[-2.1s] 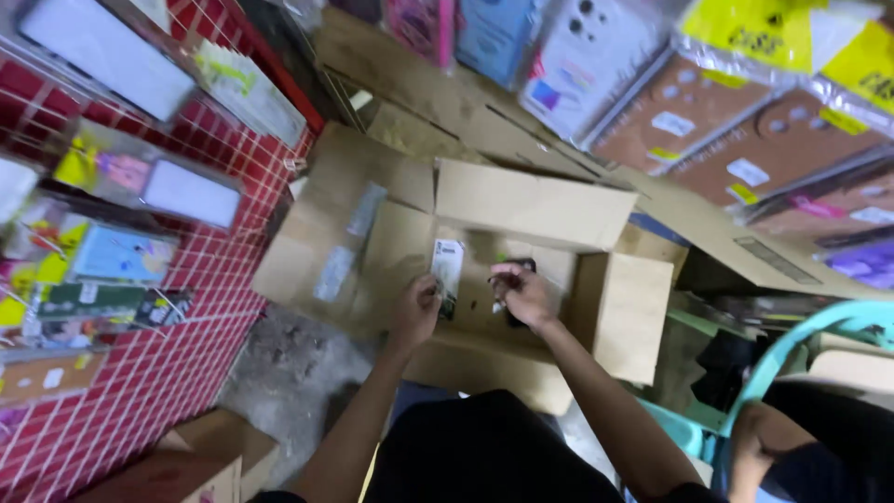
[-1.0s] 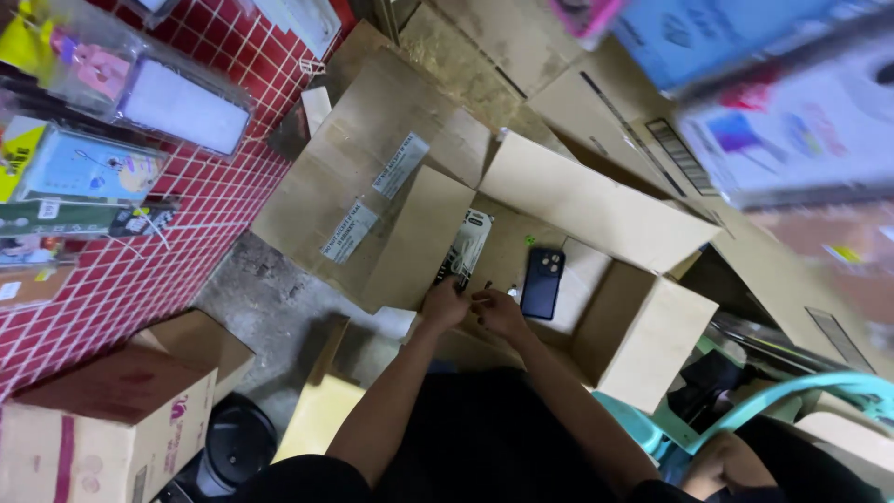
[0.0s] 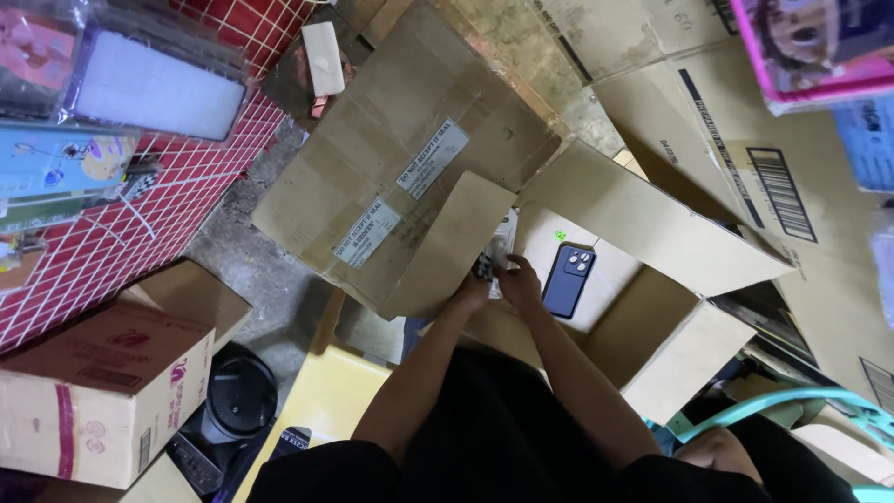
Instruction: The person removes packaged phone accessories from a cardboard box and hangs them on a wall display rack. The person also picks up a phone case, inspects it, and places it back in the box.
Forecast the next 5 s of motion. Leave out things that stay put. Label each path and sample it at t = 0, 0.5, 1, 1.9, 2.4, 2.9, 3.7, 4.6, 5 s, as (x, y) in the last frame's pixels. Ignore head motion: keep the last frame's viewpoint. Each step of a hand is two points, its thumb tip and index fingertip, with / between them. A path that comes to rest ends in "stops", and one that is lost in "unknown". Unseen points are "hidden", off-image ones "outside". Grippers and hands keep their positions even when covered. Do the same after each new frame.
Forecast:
white and black carded cable package: (499, 251) (504, 255) (518, 265) (569, 318) (571, 343) (552, 306) (459, 115) outside outside
left hand: (489, 270)/(468, 253) (494, 274)/(494, 273) (509, 285)/(514, 267) (532, 330)/(552, 314) (521, 342)/(540, 332) (505, 308)/(525, 292) (438, 222)/(408, 125) outside outside
right hand: (495, 268)/(509, 256) (501, 270)/(509, 262) (516, 276)/(513, 270) (566, 341)/(586, 331) (586, 378)/(606, 360) (562, 359)/(592, 337) (470, 162)/(437, 142) outside outside

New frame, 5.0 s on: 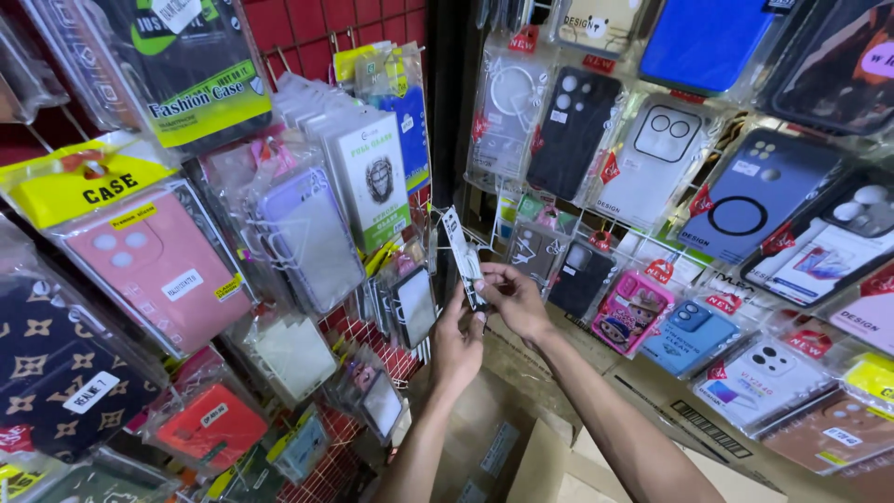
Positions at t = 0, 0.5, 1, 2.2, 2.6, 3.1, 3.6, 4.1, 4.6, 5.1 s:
left hand: (480, 318)/(461, 281) (480, 310)/(461, 269) (475, 302)/(457, 261) (485, 305)/(462, 266) (482, 301)/(457, 264) (479, 305)/(453, 270) (481, 306)/(454, 272) (475, 303)/(451, 271) (472, 303)/(450, 272) (477, 297)/(448, 265)
right hand: (478, 285)/(477, 269) (477, 276)/(483, 261) (473, 273)/(482, 259) (473, 275)/(482, 260) (469, 277)/(476, 263) (470, 286)/(474, 264) (474, 285)/(474, 262) (471, 281)/(471, 258) (468, 281)/(468, 259) (467, 282)/(473, 248)

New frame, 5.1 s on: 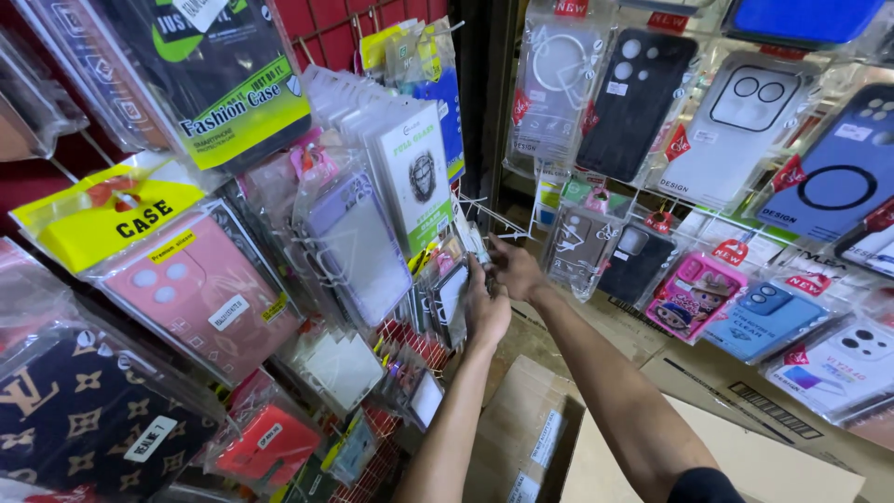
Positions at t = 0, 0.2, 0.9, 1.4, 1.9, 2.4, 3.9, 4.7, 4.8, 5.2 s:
left hand: (501, 286)/(468, 253) (503, 288)/(469, 254) (526, 305)/(490, 256) (628, 437)/(611, 384) outside/(645, 498) outside outside outside outside outside
right hand: (489, 269)/(494, 232) (492, 272)/(488, 240) (514, 281)/(507, 260) (614, 413)/(606, 392) outside outside outside outside outside outside

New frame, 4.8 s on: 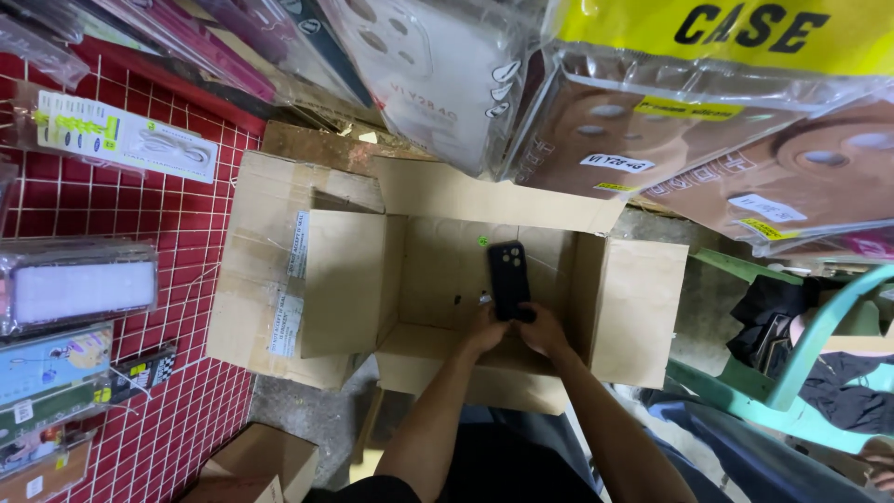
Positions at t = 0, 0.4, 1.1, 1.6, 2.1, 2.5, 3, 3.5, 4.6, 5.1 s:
black phone case with white graphic back: (510, 281) (505, 287) (509, 290) (506, 295) (502, 303) (522, 312) (530, 309) (530, 304) (503, 314) (505, 315)
left hand: (510, 322)/(510, 303) (505, 327)/(493, 306) (505, 328)/(499, 313) (508, 333)/(496, 327) (502, 334)/(496, 322) (491, 325)/(486, 315) (484, 321)/(483, 322) (482, 322)/(477, 320) (487, 313)/(479, 312) (483, 312)/(477, 304)
right hand: (514, 321)/(522, 304) (513, 324)/(523, 308) (516, 327)/(525, 312) (511, 314)/(525, 313) (512, 319)/(509, 312) (522, 327)/(532, 319) (527, 334)/(540, 325) (515, 334)/(535, 326) (517, 322)/(534, 315) (524, 322)/(529, 319)

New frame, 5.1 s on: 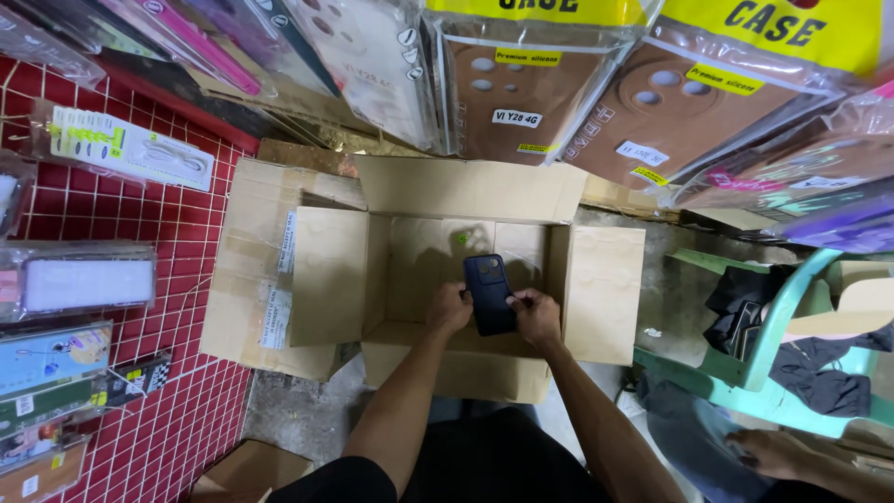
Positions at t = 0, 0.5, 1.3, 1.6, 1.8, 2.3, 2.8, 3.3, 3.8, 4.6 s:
black phone case with white graphic back: (490, 293) (487, 292) (483, 287) (479, 283) (482, 284) (491, 283) (495, 292) (474, 302) (458, 299) (530, 291)
left hand: (470, 294)/(465, 288) (471, 290)/(465, 286) (480, 256)/(496, 279) (469, 242)/(496, 277) (475, 239)/(500, 280) (494, 254)/(507, 286) (482, 311)/(489, 294) (462, 322)/(463, 302) (449, 318)/(449, 300) (486, 299)/(489, 292)
right hand: (509, 299)/(514, 296) (500, 302)/(512, 299) (493, 301)/(495, 299) (502, 291)/(505, 293) (505, 292)/(508, 293) (508, 302)/(512, 294) (510, 308)/(511, 300) (489, 317)/(492, 313) (471, 315)/(477, 309) (503, 305)/(515, 306)

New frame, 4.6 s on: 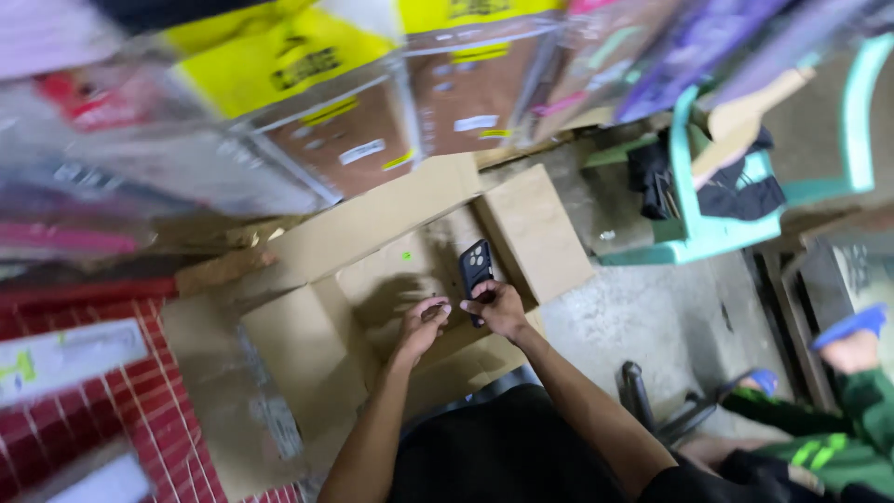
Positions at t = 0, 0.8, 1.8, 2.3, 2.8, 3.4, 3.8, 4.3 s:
black phone case with white graphic back: (478, 279) (517, 256) (525, 254) (526, 254) (530, 253) (522, 257) (516, 261) (487, 280)
left hand: (447, 308)/(448, 300) (512, 276)/(502, 272) (510, 266)/(505, 262) (513, 267)/(506, 263) (515, 266)/(511, 261) (509, 270)/(503, 264) (504, 273)/(497, 267) (481, 298)/(474, 286)
right hand: (463, 304)/(473, 299) (513, 282)/(516, 276) (537, 275)/(543, 261) (537, 276)/(546, 261) (541, 274)/(548, 260) (534, 277)/(540, 262) (532, 279)/(533, 263) (522, 291)/(508, 280)

